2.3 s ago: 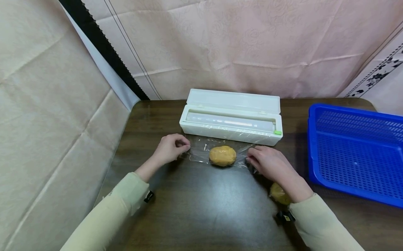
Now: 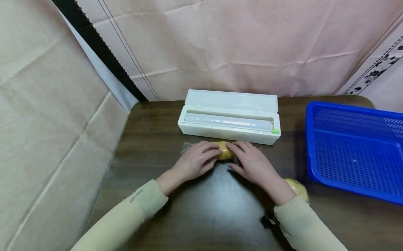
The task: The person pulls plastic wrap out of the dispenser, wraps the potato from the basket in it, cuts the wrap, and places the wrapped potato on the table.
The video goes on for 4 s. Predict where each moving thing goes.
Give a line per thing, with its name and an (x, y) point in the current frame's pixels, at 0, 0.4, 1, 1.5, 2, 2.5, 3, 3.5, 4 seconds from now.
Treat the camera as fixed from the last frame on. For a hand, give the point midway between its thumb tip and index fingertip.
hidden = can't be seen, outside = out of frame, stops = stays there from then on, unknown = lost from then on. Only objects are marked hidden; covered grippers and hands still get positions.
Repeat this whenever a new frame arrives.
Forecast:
yellow potato: (222, 151) (222, 149) (221, 148) (221, 149) (220, 147) (219, 146) (220, 142) (222, 118) (227, 91)
clear plastic wrap sheet: (222, 149) (222, 148) (222, 146) (222, 147) (221, 146) (221, 145) (223, 141) (226, 119) (228, 99)
left hand: (218, 155) (218, 152) (216, 148) (216, 149) (216, 147) (217, 146) (219, 142) (221, 117) (226, 95)
right hand: (226, 154) (226, 152) (225, 149) (225, 149) (223, 148) (223, 147) (222, 142) (228, 119) (232, 93)

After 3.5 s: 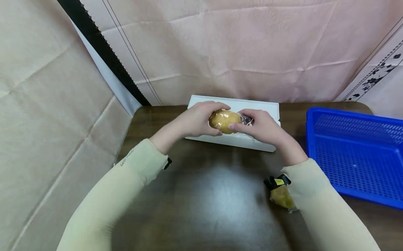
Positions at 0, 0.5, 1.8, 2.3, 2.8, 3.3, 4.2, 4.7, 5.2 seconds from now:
yellow potato: (225, 122) (230, 95) (223, 148) (221, 169) (221, 167) (222, 165) (221, 161) (222, 160) (221, 156)
clear plastic wrap sheet: (229, 123) (232, 103) (226, 144) (224, 153) (224, 154) (226, 152) (228, 155) (227, 156) (222, 153)
left hand: (224, 121) (229, 99) (220, 148) (218, 170) (220, 168) (221, 165) (219, 161) (220, 159) (220, 155)
right hand: (231, 123) (235, 98) (227, 149) (223, 170) (227, 166) (232, 166) (242, 161) (231, 160) (225, 157)

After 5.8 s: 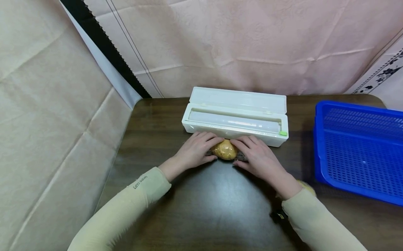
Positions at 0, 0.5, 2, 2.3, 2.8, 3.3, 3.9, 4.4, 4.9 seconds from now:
clear plastic wrap sheet: (225, 149) (228, 149) (237, 160) stops
left hand: (219, 149) (220, 149) (249, 130) (263, 128) (275, 130) (279, 132) (281, 132) (279, 129) (274, 129)
right hand: (231, 152) (243, 154) (268, 136) (277, 134) (278, 131) (278, 129) stops

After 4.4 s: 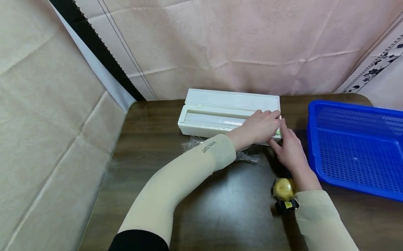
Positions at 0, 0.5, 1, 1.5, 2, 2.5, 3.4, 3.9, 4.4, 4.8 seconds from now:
green slide cutter of the dispenser: (278, 132) (273, 131) (265, 131) (261, 129) (257, 128) (256, 128) (240, 126) (228, 125) (223, 124) (205, 124)
left hand: (274, 128) (269, 129) (266, 128) (257, 124) (253, 125) (253, 125) (235, 123) (224, 121) (217, 119) (199, 119)
right hand: (273, 128) (272, 128) (271, 127) (270, 127) (269, 126) (265, 126) (265, 126) unknown

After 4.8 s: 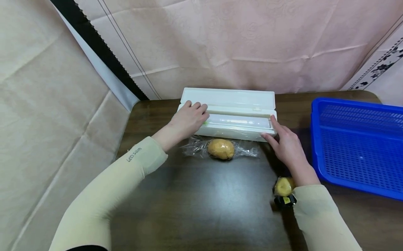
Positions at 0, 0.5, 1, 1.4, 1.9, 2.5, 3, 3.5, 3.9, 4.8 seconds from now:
green slide cutter of the dispenser: (207, 123) (197, 123) (187, 121) (176, 121) hidden hidden hidden (175, 121) stops
left hand: (200, 118) (192, 119) (181, 118) (173, 119) (183, 124) (179, 127) (179, 136) (178, 146) (181, 149) (195, 150)
right hand: (266, 124) (266, 125) (265, 124) (264, 124) (263, 124) (263, 131) (263, 141) (260, 153) (256, 157) (252, 148)

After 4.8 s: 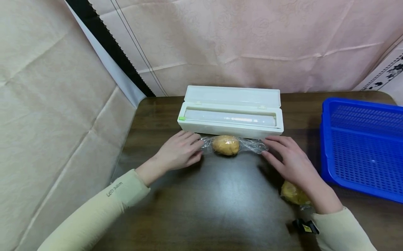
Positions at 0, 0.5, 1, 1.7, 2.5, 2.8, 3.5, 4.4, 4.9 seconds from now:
yellow potato: (225, 145) (228, 146) (228, 147) (227, 146) (230, 138) (234, 136) (240, 136) (243, 136) (247, 138)
clear plastic wrap sheet: (228, 145) (228, 146) (227, 147) (227, 146) (229, 138) (233, 137) (239, 137) (243, 137) (245, 138)
left hand: (201, 148) (224, 145) (223, 145) (223, 144) (224, 138) (228, 135) (234, 135) (237, 135) (240, 136)
right hand: (259, 148) (238, 150) (235, 155) (234, 152) (237, 140) (241, 136) (250, 132) (255, 130) (256, 130)

